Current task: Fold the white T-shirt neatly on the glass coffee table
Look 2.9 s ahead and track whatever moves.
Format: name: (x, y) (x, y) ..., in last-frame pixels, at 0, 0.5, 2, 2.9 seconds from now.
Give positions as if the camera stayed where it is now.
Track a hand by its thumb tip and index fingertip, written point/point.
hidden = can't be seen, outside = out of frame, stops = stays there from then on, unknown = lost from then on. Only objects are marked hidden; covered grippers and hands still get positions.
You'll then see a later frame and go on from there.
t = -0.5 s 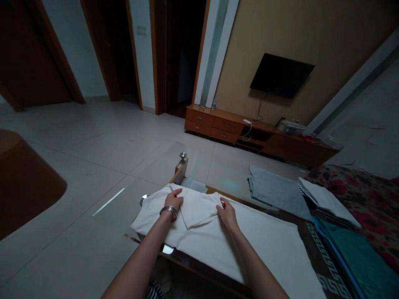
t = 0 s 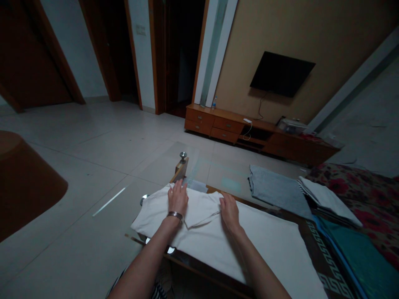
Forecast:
white T-shirt: (222, 238) (221, 236) (216, 223) (216, 223)
left hand: (185, 195)/(188, 185) (188, 199)/(182, 188) (226, 204)/(228, 198) (230, 208)/(230, 198)
right hand: (221, 199)/(220, 193) (214, 202)/(214, 193) (273, 220)/(272, 213) (306, 254)/(302, 242)

